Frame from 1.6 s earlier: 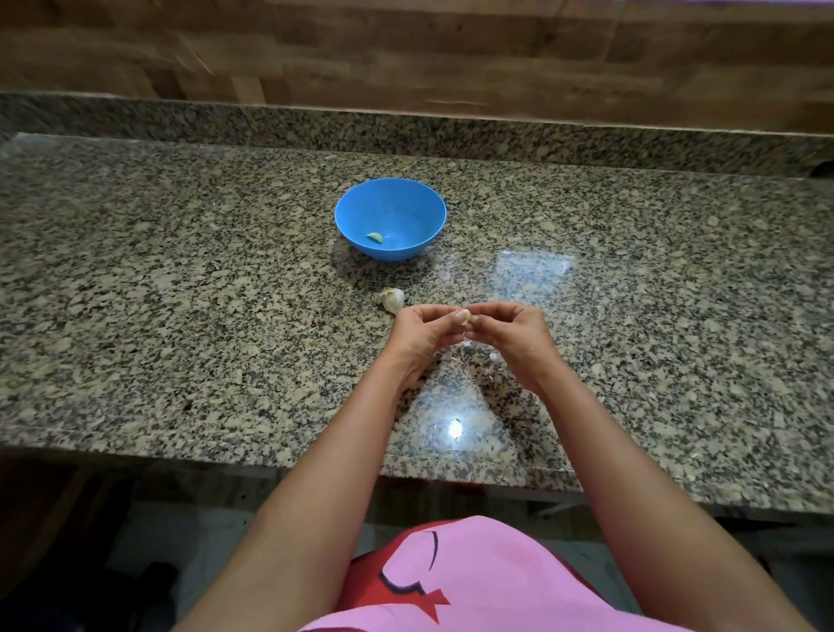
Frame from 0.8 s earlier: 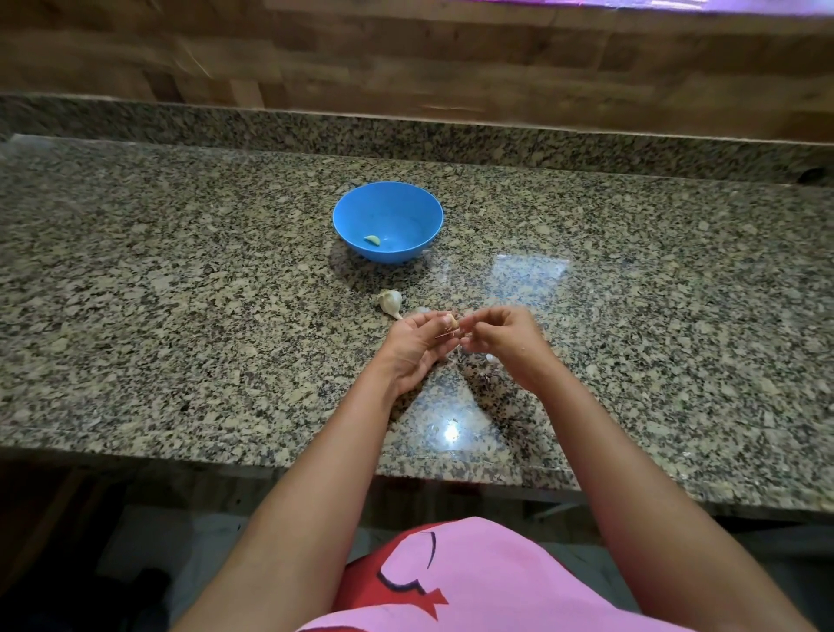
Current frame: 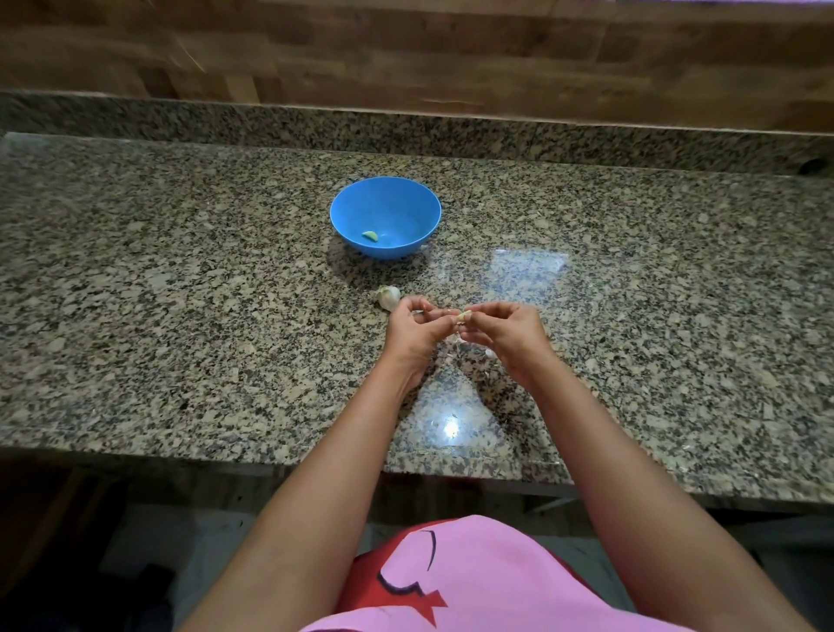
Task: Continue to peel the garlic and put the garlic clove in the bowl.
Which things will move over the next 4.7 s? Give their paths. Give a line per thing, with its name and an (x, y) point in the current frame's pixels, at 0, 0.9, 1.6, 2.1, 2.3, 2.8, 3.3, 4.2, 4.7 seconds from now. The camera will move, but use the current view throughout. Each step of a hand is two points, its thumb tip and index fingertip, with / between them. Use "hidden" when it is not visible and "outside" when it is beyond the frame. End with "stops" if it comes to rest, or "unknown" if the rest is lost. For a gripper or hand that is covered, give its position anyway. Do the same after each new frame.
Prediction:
small peeled garlic clove: (464, 317) (468, 317) (470, 318) (476, 327) (469, 331) (370, 337) stops
garlic skin scraps: hidden hidden hidden (463, 343) (463, 343) (463, 343) (463, 343) (463, 343) (483, 355)
left hand: (457, 322)/(435, 305) (466, 320)/(449, 311) (471, 323)/(453, 313) (442, 321)/(436, 317) (420, 334)/(417, 331) (360, 349)/(358, 346) (406, 346)/(410, 335) (461, 344)/(434, 318) (471, 371)/(474, 343)
right hand: (466, 319)/(465, 317) (471, 320)/(466, 314) (472, 324)/(467, 313) (474, 330)/(472, 323) (468, 334)/(467, 329) (370, 338)/(371, 330) (442, 315)/(434, 315) (469, 371)/(475, 326) (489, 367)/(483, 334)

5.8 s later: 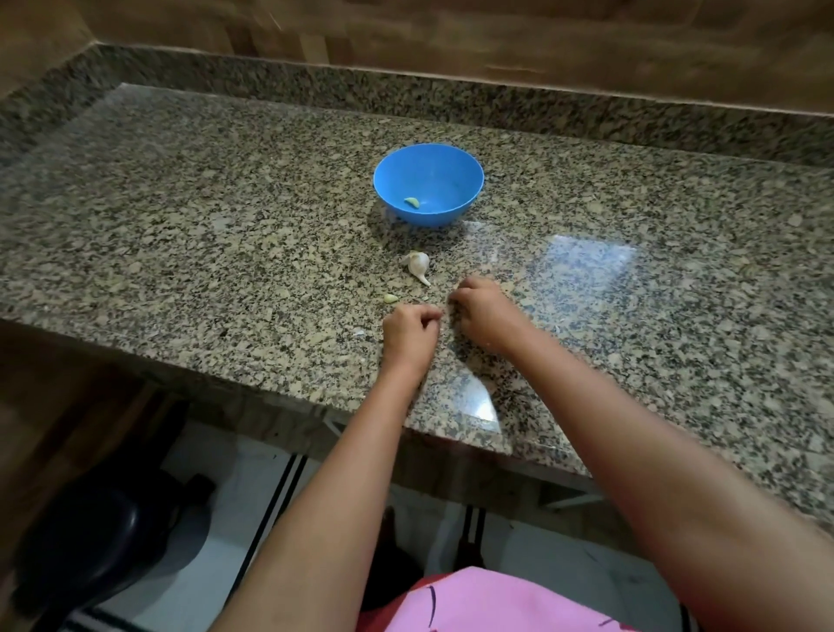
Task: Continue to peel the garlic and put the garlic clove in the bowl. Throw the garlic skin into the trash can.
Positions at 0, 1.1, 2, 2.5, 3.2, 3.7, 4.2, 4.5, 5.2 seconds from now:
garlic skin scraps: (444, 310) (426, 339) outside outside (51, 497) hidden hidden hidden hidden
left hand: (432, 315)/(435, 304) (414, 342)/(415, 332) outside outside (42, 504)/(56, 503) (35, 502)/(57, 499) (18, 501)/(41, 492) outside/(17, 518) outside
right hand: (455, 310)/(449, 303) (442, 336)/(433, 336) (2, 409)/outside outside (44, 497)/(51, 512) (34, 509)/(52, 520) (32, 508)/(42, 520) outside (44, 221)/(37, 219)

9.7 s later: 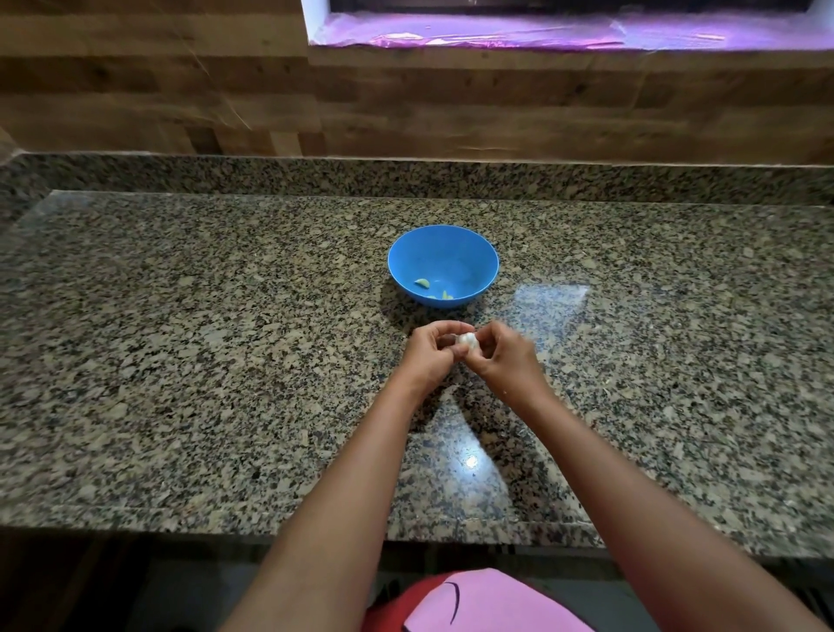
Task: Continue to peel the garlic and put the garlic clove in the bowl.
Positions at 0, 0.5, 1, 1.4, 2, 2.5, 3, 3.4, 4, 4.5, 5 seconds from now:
white garlic bulb: (468, 343) (467, 348) (456, 352) (453, 361) (467, 368) stops
garlic clove with pinkish skin: hidden (482, 345) (489, 351) (497, 360) (515, 371) (515, 368) (539, 370) (550, 371) stops
left hand: (465, 347)/(473, 332) (467, 350)/(471, 338) (456, 348)/(458, 335) (451, 356)/(449, 342) (511, 375)/(511, 365) (516, 373)/(510, 364) (532, 371)/(519, 365) (536, 371)/(539, 364) (548, 370)/(547, 365) stops
right hand: (463, 346)/(475, 347) (476, 351)/(470, 346) (488, 349)/(485, 347) (501, 361)/(495, 361) (520, 367)/(514, 364) (516, 368)/(511, 369) (540, 367)/(530, 362) (552, 374)/(537, 363) (551, 376)/(549, 369) (556, 376)/(548, 375) (554, 377)/(554, 367)

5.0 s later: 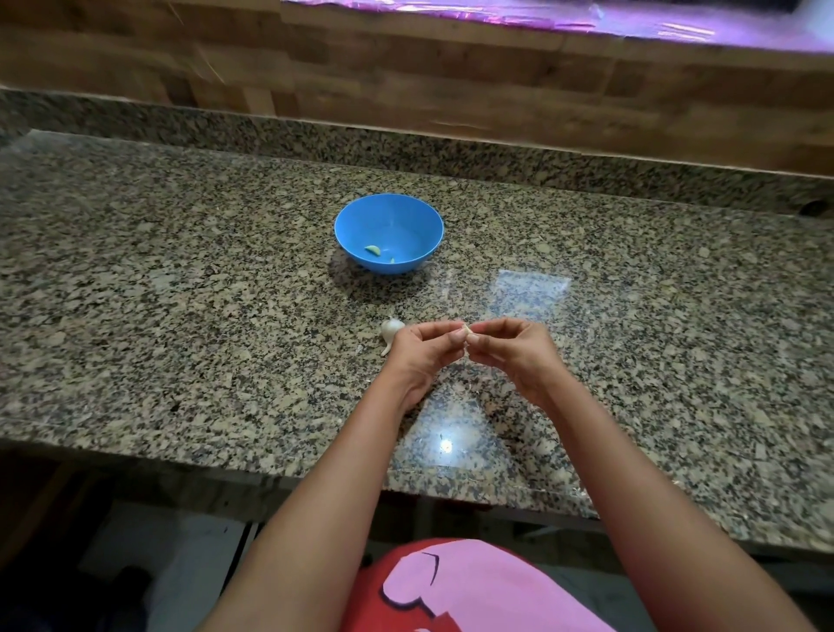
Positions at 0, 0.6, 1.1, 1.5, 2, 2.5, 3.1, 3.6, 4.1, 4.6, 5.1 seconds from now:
garlic clove with pinkish skin: (468, 335) (479, 355) (470, 356) (477, 351) (470, 346) (468, 337) (469, 339) (464, 335) (465, 342) (458, 338) (458, 338)
left hand: (466, 336)/(466, 329) (468, 366)/(458, 331) (467, 366)/(455, 330) (465, 362)/(467, 341) (468, 334)/(470, 345) (464, 331)/(473, 334) (461, 331)/(469, 332) (458, 325)/(463, 339) (461, 340)/(458, 337) (454, 340)/(456, 347) (454, 340)/(461, 348)
right hand: (467, 343)/(470, 334) (479, 358)/(481, 362) (473, 356)/(483, 353) (482, 357)/(475, 361) (472, 346)/(469, 357) (471, 339)/(469, 349) (464, 336)/(465, 347) (467, 337)/(466, 347) (476, 356)/(486, 334) (476, 357)/(476, 358) (477, 354)/(474, 360)

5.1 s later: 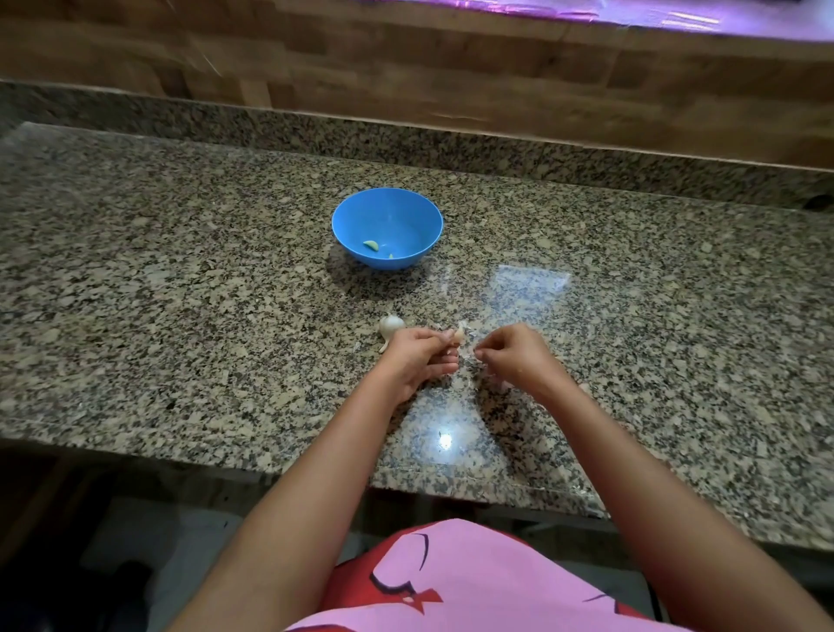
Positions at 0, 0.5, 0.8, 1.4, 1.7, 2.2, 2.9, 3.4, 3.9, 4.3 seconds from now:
garlic clove with pinkish skin: (457, 335) (469, 337) (467, 338) (467, 337) (472, 335) stops
left hand: (453, 337)/(460, 345) (467, 338)/(463, 336) (464, 338)/(463, 339) (468, 341)/(466, 338) (470, 341)/(466, 337) (467, 338)/(464, 335) (474, 338)/(467, 335) (463, 331)/(466, 334) (474, 335)/(471, 336) (453, 338)/(459, 331)
right hand: (476, 351)/(473, 357) (470, 340)/(467, 341) (472, 340)/(468, 340) (469, 338)/(467, 339) (476, 335)/(471, 335) (473, 336)/(471, 334) (473, 340)/(472, 330) (474, 341)/(473, 329) (474, 343)/(474, 334) (478, 340)/(471, 328)

